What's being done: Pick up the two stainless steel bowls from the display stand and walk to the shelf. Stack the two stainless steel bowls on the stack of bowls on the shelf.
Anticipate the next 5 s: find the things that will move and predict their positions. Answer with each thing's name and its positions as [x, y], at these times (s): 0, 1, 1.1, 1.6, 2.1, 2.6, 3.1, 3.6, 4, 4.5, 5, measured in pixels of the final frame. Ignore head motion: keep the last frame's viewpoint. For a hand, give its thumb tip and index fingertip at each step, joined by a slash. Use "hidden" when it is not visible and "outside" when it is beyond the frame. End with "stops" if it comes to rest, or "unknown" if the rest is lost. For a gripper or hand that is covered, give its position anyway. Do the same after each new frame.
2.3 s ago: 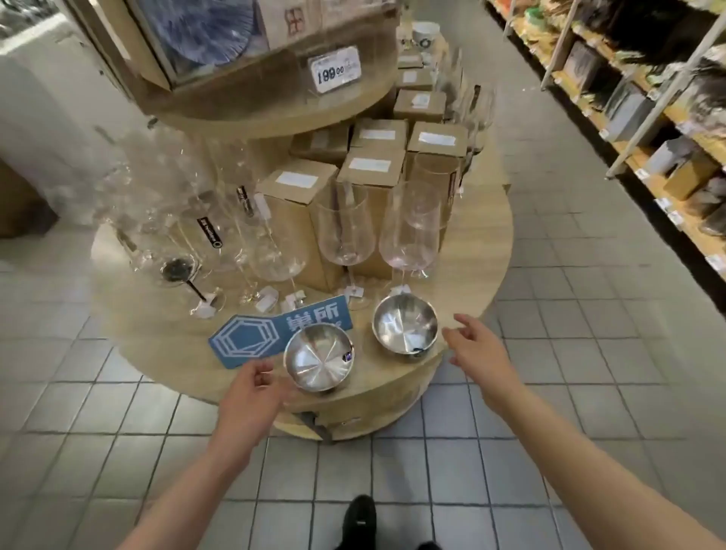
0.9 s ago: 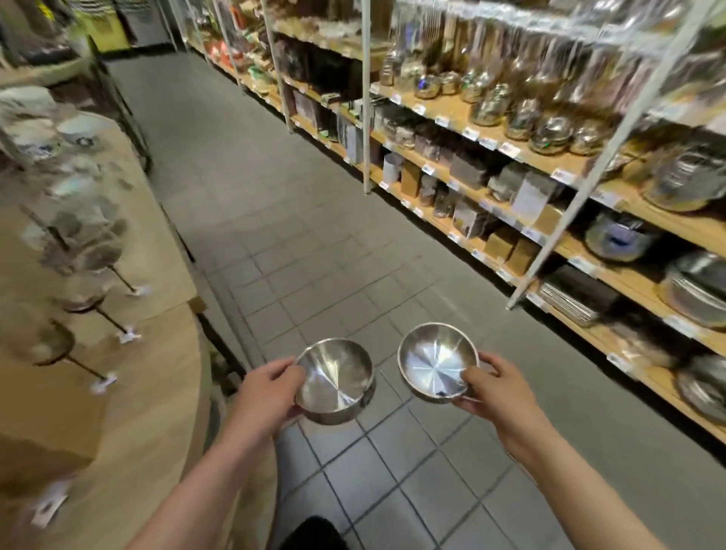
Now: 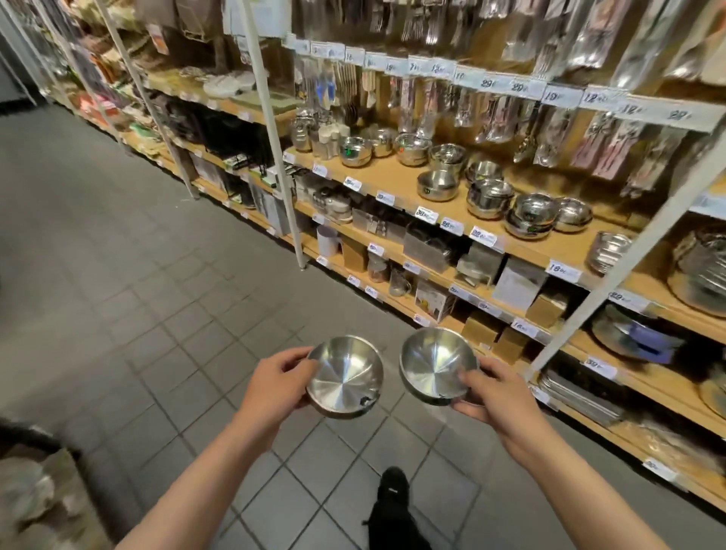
brushed steel bowl: [344, 375] [332, 167] [339, 161] [377, 149] [390, 156] [396, 157] [395, 160] [394, 160] [394, 161] [390, 154] [390, 154]
brushed steel bowl: [438, 364] [387, 174] [388, 170] [398, 163] [391, 165] [384, 167] stops
left hand: [317, 363]/[332, 350] [320, 161]/[326, 160] [328, 157]/[332, 157] [372, 143]/[377, 139] [386, 147]/[391, 147] [388, 152]/[388, 152] [385, 157]/[386, 156] [384, 158]/[384, 156] [384, 157]/[387, 157] [379, 146]/[378, 142] [371, 134]/[374, 133]
right hand: [457, 374]/[460, 359] [398, 184]/[401, 182] [398, 182]/[400, 179] [394, 171]/[398, 171] [408, 159]/[404, 159] [403, 164]/[405, 161] [403, 163]/[403, 171] [403, 162]/[402, 168] [402, 162]/[402, 170] [403, 152]/[400, 157] [416, 151]/[410, 157]

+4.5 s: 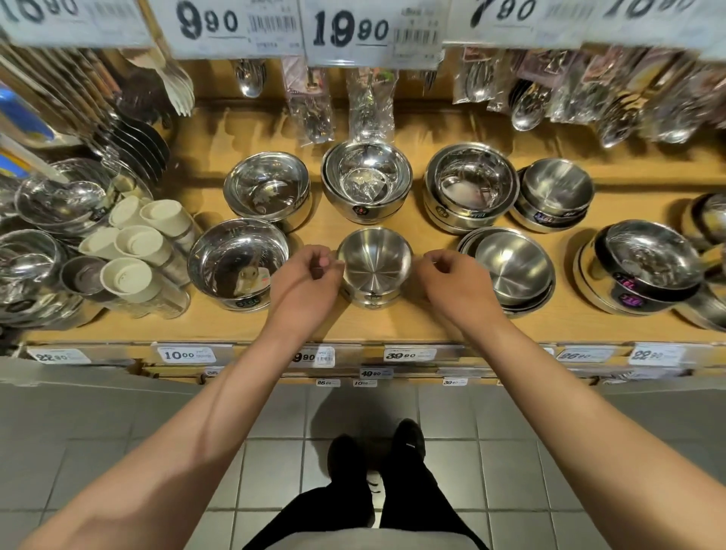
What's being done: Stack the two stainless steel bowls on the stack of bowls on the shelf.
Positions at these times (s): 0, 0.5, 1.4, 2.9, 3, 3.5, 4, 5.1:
brushed steel bowl: [513, 268] [513, 268] [513, 268] [488, 256] [488, 253] [495, 248] [443, 254] [373, 238]
brushed steel bowl: [558, 186] [558, 186] [558, 186] [551, 189] [556, 194] [618, 185] [575, 206] [483, 239]
left hand: [336, 258]/[338, 260] [337, 283]/[351, 280] [490, 266]/[501, 263] [471, 271]/[464, 267] [471, 269]/[465, 266] [480, 272]/[464, 247] [421, 276]/[424, 266] [343, 252]/[343, 250]
right hand: [419, 254]/[411, 266] [535, 300]/[515, 316] [644, 306]/[629, 289] [584, 196]/[585, 194] [585, 190]/[589, 190] [637, 204]/[643, 192] [614, 225]/[600, 208] [503, 265]/[501, 250]

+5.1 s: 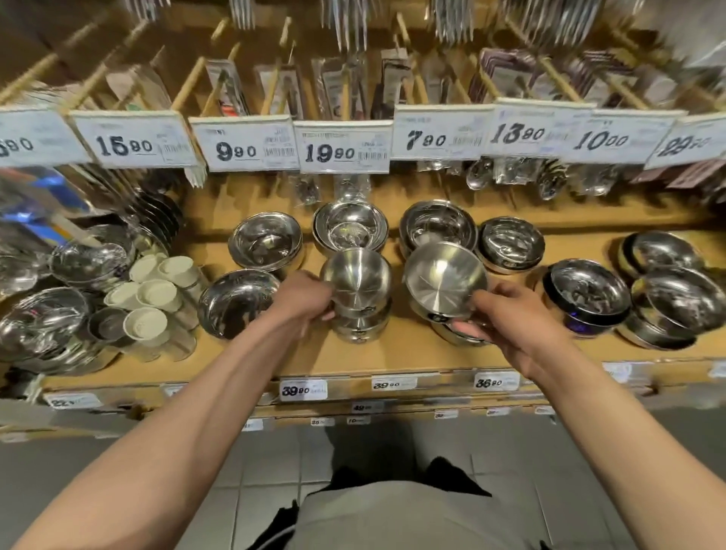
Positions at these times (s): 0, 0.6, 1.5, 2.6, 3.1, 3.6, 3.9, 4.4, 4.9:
brushed steel bowl: [356, 282] [353, 292] [358, 317] stops
brushed steel bowl: [445, 280] [403, 272] [358, 275] stops
left hand: [332, 295]/[331, 293] [335, 296]/[334, 291] [330, 279]/[334, 274] [325, 274]/[333, 288] [324, 275]/[334, 286] [317, 273]/[331, 286] [319, 276]/[332, 277] [320, 275]/[331, 277] [326, 273]/[335, 283]
right hand: [461, 301]/[460, 288] [423, 289]/[421, 276] [377, 279]/[377, 272] [384, 280]/[377, 290] [387, 283]/[379, 293] [392, 279]/[377, 288] [395, 277]/[383, 270] [393, 278]/[382, 269] [392, 278]/[378, 283]

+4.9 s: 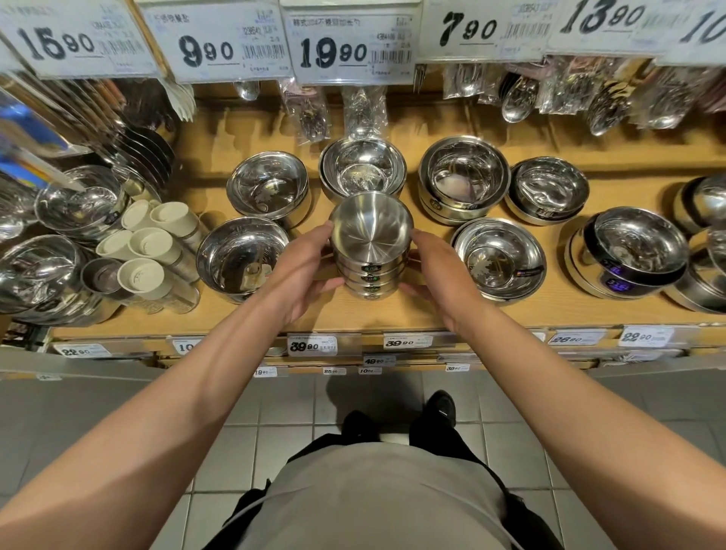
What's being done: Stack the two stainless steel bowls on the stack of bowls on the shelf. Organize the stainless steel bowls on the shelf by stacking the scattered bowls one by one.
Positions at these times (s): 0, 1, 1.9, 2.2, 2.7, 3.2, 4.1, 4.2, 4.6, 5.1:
brushed steel bowl: [370, 285] [359, 270] [362, 259] stops
brushed steel bowl: [370, 295] [360, 282] [364, 271] stops
brushed steel bowl: [370, 272] [358, 256] [362, 246] stops
brushed steel bowl: [370, 230] [355, 219] [361, 225] stops
shiny steel bowl: hidden outside outside outside outside [718, 255] outside outside outside outside
brushed steel bowl: hidden hidden hidden hidden hidden hidden outside outside [718, 264] outside
left hand: [334, 222]/[345, 234] [315, 217]/[336, 225] [469, 282]/[478, 283] [522, 270]/[526, 268] [656, 263]/[640, 260] [618, 263]/[633, 262] outside outside/[694, 260] [713, 285]/[671, 253] outside
right hand: [409, 228]/[393, 234] [396, 220]/[378, 223] [595, 308]/[584, 307] [637, 292]/[620, 293] outside outside outside outside outside outside

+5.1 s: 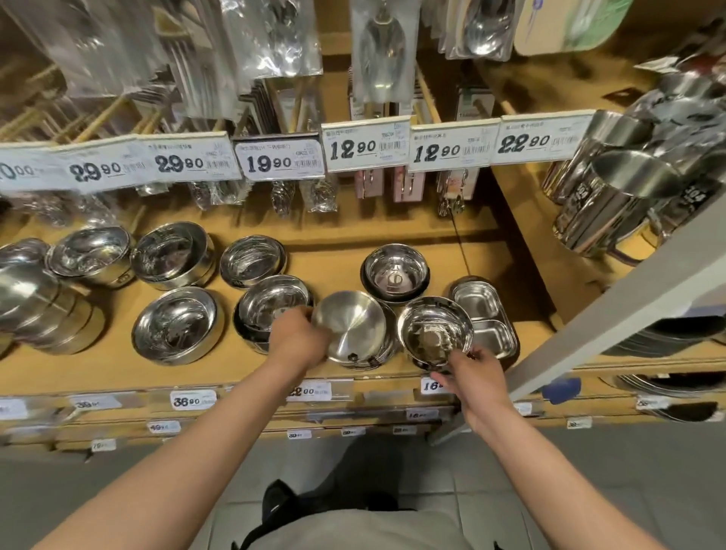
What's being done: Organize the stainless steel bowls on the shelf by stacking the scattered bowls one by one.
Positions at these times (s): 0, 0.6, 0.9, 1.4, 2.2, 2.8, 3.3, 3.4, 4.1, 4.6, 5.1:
shiny steel bowl: [434, 332] [425, 330] [423, 329] stops
brushed steel bowl: [349, 327] [273, 325] [258, 333] [218, 341] outside outside outside outside outside stops
wide-rimmed shiny steel bowl: [178, 324] [178, 324] [178, 324] [178, 324] [178, 324] [178, 324] [178, 324] [178, 324] [178, 324] [196, 324] [186, 329]
left hand: [323, 333]/[327, 323] [248, 346]/[249, 328] [231, 357]/[233, 339] [188, 365]/[192, 349] outside outside outside outside outside [24, 350]/[34, 344] [100, 342]/[116, 336]
right hand: [448, 353]/[460, 340] [426, 356]/[452, 335] [423, 349]/[448, 335] [432, 340]/[466, 332] outside outside/[17, 255] [12, 276]/[28, 271] [12, 280]/[16, 283] [41, 285]/[50, 285] [189, 340]/[205, 348] [187, 331]/[192, 333]

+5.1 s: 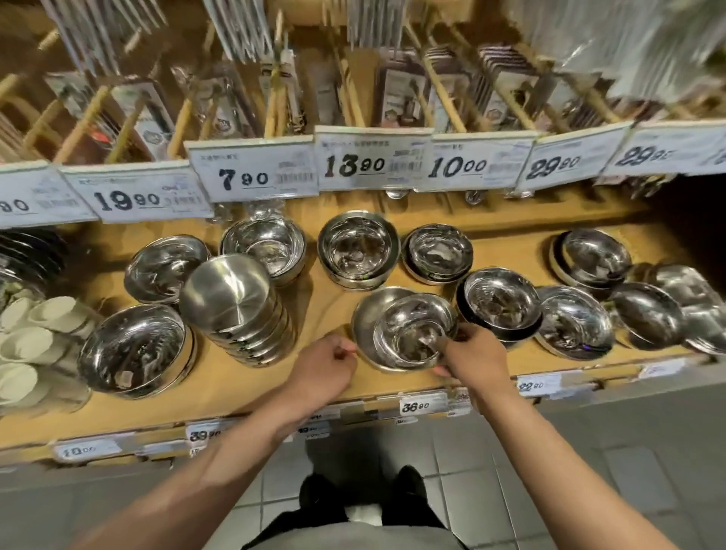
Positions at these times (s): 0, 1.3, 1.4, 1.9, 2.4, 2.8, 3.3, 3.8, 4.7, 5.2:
wide-rimmed shiny steel bowl: [415, 331] [359, 382] [364, 388] [367, 378] [355, 385] [438, 358] [507, 346] [623, 340] [585, 329] [556, 319]
shiny steel bowl: [500, 299] [500, 299] [500, 299] [500, 299] [500, 299] [500, 299] [500, 299] [500, 299] [491, 301] [484, 298]
left hand: [353, 353]/[361, 345] [329, 410]/[318, 373] [334, 416]/[323, 383] [333, 409]/[331, 402] [309, 413]/[326, 401] [414, 381]/[407, 375] [484, 367]/[477, 354] [481, 349]/[473, 341] [482, 331]/[484, 329] [475, 325]/[478, 325]
right hand: [434, 334]/[436, 335] [404, 408]/[391, 370] [411, 415]/[396, 374] [399, 399]/[405, 362] [392, 390]/[391, 351] [479, 377]/[476, 357] [552, 373]/[544, 353] [661, 374]/[652, 362] [622, 349]/[616, 340] [584, 335]/[586, 330]

